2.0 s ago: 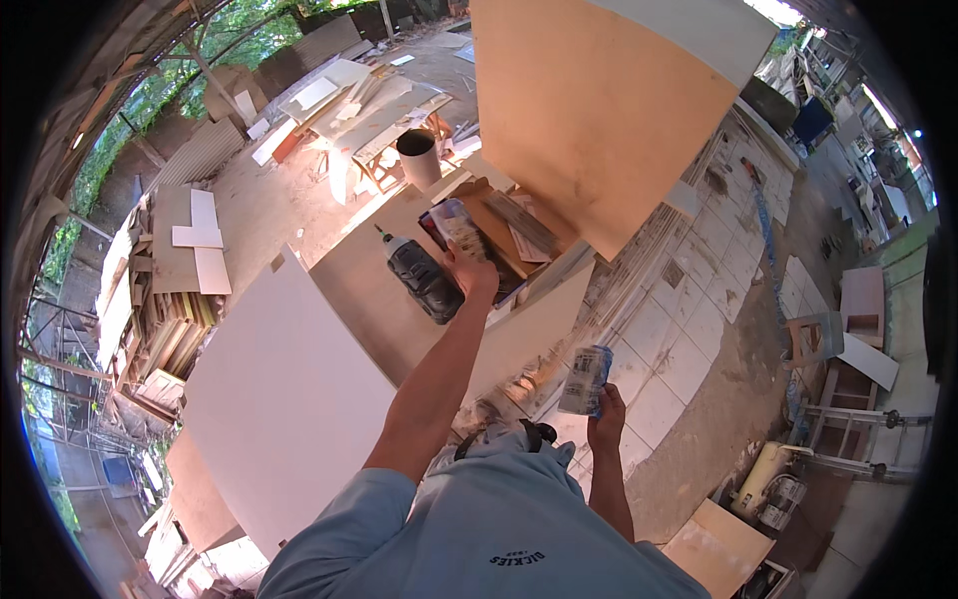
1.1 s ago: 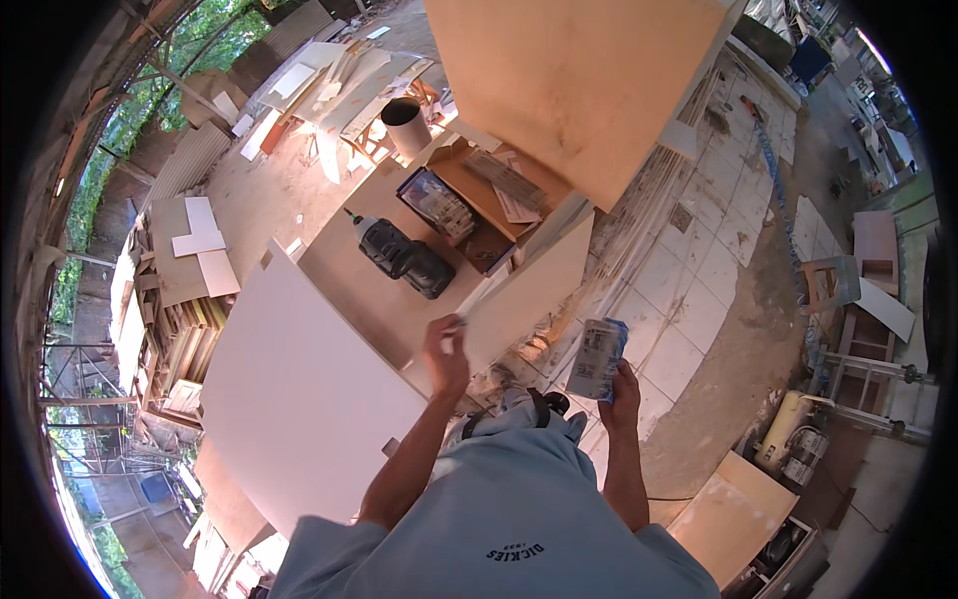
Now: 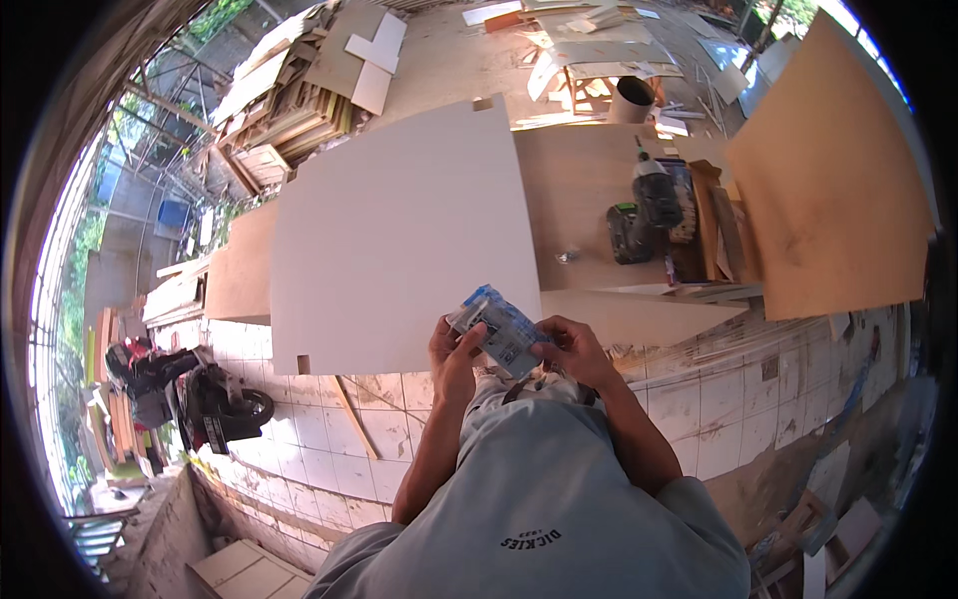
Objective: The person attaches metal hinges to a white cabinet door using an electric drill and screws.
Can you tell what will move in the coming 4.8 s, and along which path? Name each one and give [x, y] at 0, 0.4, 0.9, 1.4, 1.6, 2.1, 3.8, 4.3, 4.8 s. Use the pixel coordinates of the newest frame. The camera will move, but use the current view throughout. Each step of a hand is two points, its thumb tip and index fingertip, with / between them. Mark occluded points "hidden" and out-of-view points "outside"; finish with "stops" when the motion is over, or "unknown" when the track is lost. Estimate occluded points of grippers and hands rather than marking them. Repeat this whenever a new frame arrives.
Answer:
blue and clear plastic hardware packet: [498, 329] [464, 321] [440, 319] [432, 312] [416, 311] [421, 322] [425, 312] [433, 307] [442, 304]
left hand: [477, 321]/[475, 313] [415, 319]/[417, 313] [388, 296]/[395, 296] [395, 304]/[394, 303] [397, 315]/[390, 309] [393, 317]/[390, 313] [393, 323]/[390, 319] [393, 319]/[387, 312] [419, 319]/[416, 292]
right hand: [536, 343]/[532, 334] [491, 322]/[493, 310] [453, 316]/[462, 304] [438, 315]/[446, 293] [402, 314]/[394, 303] [407, 316]/[403, 314] [424, 326]/[413, 312] [425, 308]/[430, 295] [482, 315]/[456, 316]

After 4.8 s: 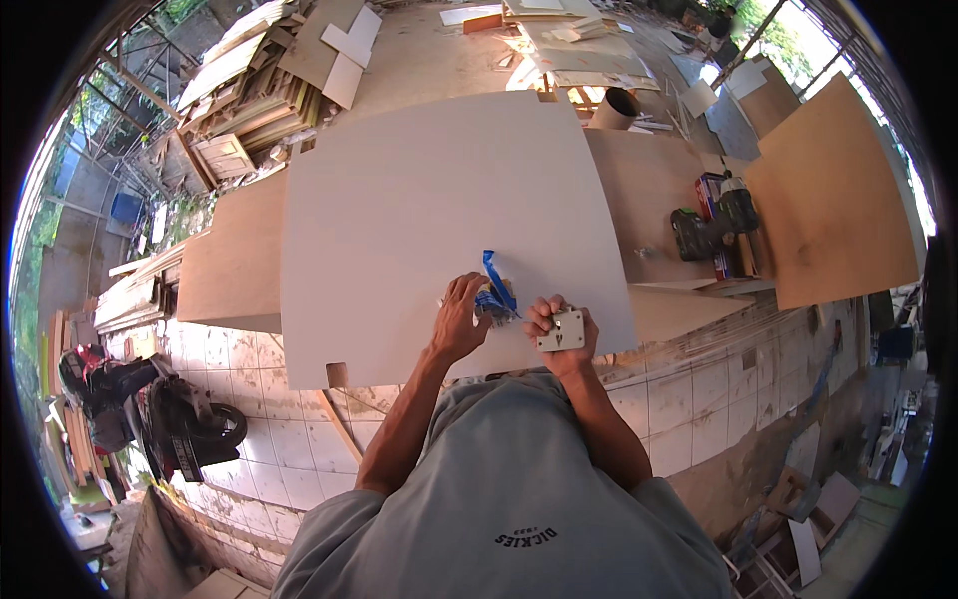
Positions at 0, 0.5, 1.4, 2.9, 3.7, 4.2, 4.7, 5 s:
blue and clear plastic hardware packet: [494, 299] [491, 302] [487, 314] [572, 247] stops
gray metal hinge plate: [561, 331] [566, 326] [561, 332] [578, 347] [577, 346] [583, 349] [597, 362] [575, 364]
gray metal hinge plate: hidden hidden hidden [473, 346] [451, 356] [461, 350] [470, 321] [479, 312]
left hand: [488, 315]/[486, 285] [485, 328]/[479, 305] [485, 343]/[476, 318] [441, 333]/[490, 308] [385, 326]/[461, 336] [449, 317]/[471, 322] [464, 297]/[466, 293] [474, 293]/[471, 286]
right hand: [580, 307]/[559, 308] [593, 298]/[555, 281] [568, 306]/[539, 292] [588, 318]/[568, 320] [585, 317]/[567, 319] [606, 332]/[575, 312] [606, 364]/[601, 343] [581, 370]/[591, 368]

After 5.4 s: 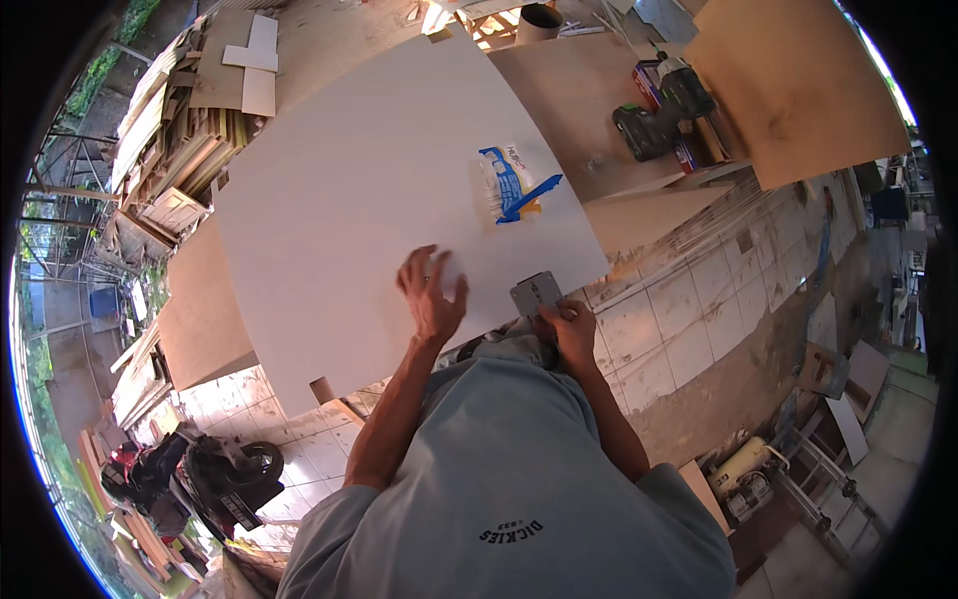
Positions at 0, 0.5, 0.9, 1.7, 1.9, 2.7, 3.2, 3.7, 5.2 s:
gray metal hinge plate: [536, 294] [538, 290] [536, 290] [529, 294] [529, 293] [532, 291] [533, 291] [531, 291] [513, 290]
left hand: [460, 278]/[451, 254] [527, 317]/[530, 283] [524, 317]/[526, 285] [515, 320]/[514, 295] [513, 320]/[512, 295] [531, 316]/[515, 302] [533, 319]/[517, 293] [533, 318]/[515, 277] [499, 274]/[510, 258]
right hand: [543, 311]/[559, 305] [564, 307]/[572, 298] [565, 304]/[558, 285] [560, 300]/[554, 291] [559, 298]/[554, 291] [551, 309]/[556, 289] [549, 307]/[540, 272] [550, 306]/[534, 268] [587, 262]/[594, 227]

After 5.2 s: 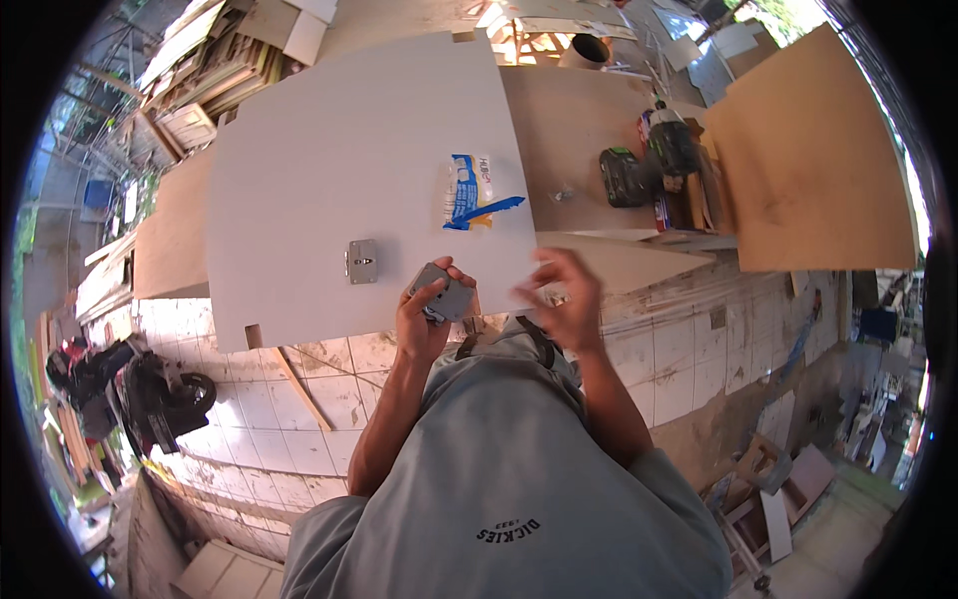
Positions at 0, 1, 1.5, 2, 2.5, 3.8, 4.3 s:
gray metal hinge plate: [442, 294] [447, 329] [468, 325] [477, 347] [489, 385] [532, 410] [535, 411]
black and green cordless drill: [653, 162] [651, 164] [652, 162] [670, 259] [626, 390] [651, 409] [644, 413]
left hand: [432, 274]/[449, 263] [370, 349]/[443, 301] [420, 311]/[455, 284] [386, 350]/[483, 314] [395, 425]/[508, 342] [439, 456]/[540, 347] [449, 458]/[548, 360]
right hand: [518, 287]/[537, 257] [626, 162]/[650, 147] [631, 146]/[641, 132] [644, 276]/[630, 248] [615, 399]/[586, 361] [632, 422]/[604, 376] [634, 426]/[611, 388]

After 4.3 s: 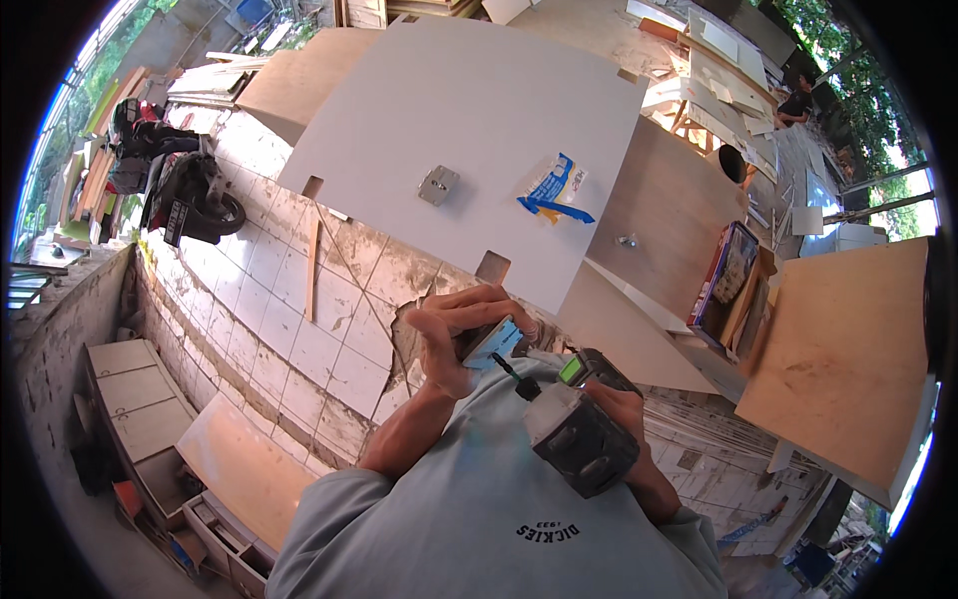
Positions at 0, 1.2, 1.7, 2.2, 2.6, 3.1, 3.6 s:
gray metal hinge plate: [493, 344] [494, 347] [504, 328] [499, 330] [486, 335] [500, 331] [503, 334]
left hand: [400, 322]/[530, 321] [413, 331]/[526, 323] [420, 291]/[534, 293] [414, 293]/[526, 313] [359, 329]/[503, 325] [372, 324]/[511, 317] [384, 319]/[518, 321]
right hand: [563, 445]/[565, 397] [560, 435]/[564, 396] [560, 432]/[565, 372] [558, 433]/[562, 379] [561, 435]/[566, 379] [567, 432]/[570, 370] [568, 435]/[570, 380]

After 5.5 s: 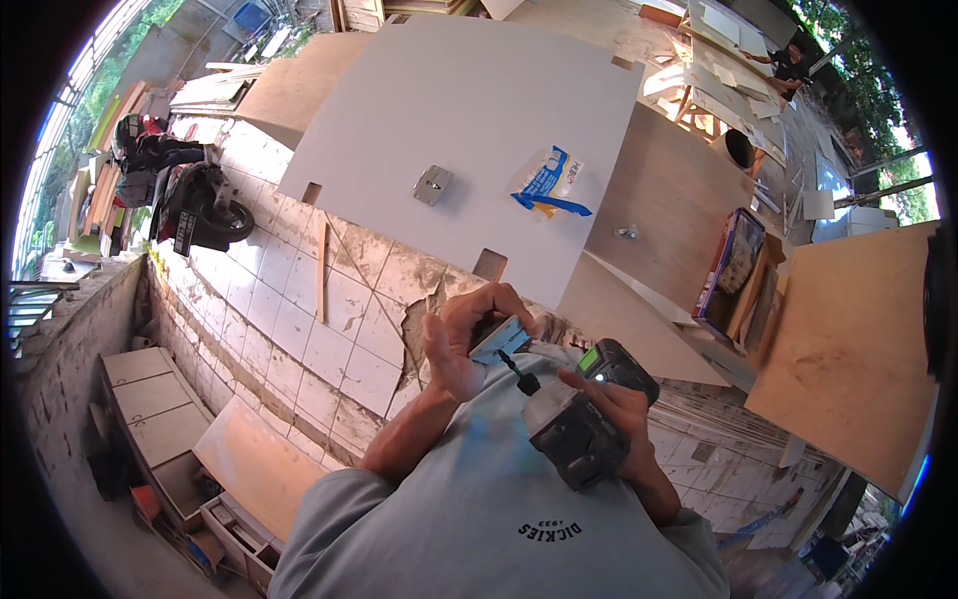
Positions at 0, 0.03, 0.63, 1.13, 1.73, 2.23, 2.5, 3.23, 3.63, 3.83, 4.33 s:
gray metal hinge plate: [500, 341] [500, 341] [498, 319] [460, 274] [468, 239] [473, 229] [465, 223] stops
gray metal hinge plate: [433, 186] [433, 186] [433, 186] [433, 186] [433, 186] [433, 186] [435, 186] [407, 170] [378, 276] [374, 274] [349, 249]
black and green cordless drill: [584, 416] [584, 416] [583, 401] [674, 319] [708, 261] [713, 266] [713, 267] [719, 269] stops
left hand: [416, 317]/[523, 330] [417, 317]/[524, 330] [438, 265]/[518, 302] [430, 251]/[459, 246] [449, 222]/[463, 219] [465, 216]/[461, 209] [445, 201]/[417, 175] [413, 202]/[422, 160] [397, 265]/[428, 277] [395, 247]/[423, 280] [361, 219]/[397, 241]
right hand: [564, 431]/[566, 368] [564, 431]/[565, 367] [567, 416]/[570, 353] [655, 303]/[674, 295] [706, 240]/[722, 238] [711, 244]/[719, 246] [707, 252]/[727, 251] [704, 256]/[725, 252] [711, 254]/[723, 248] stops

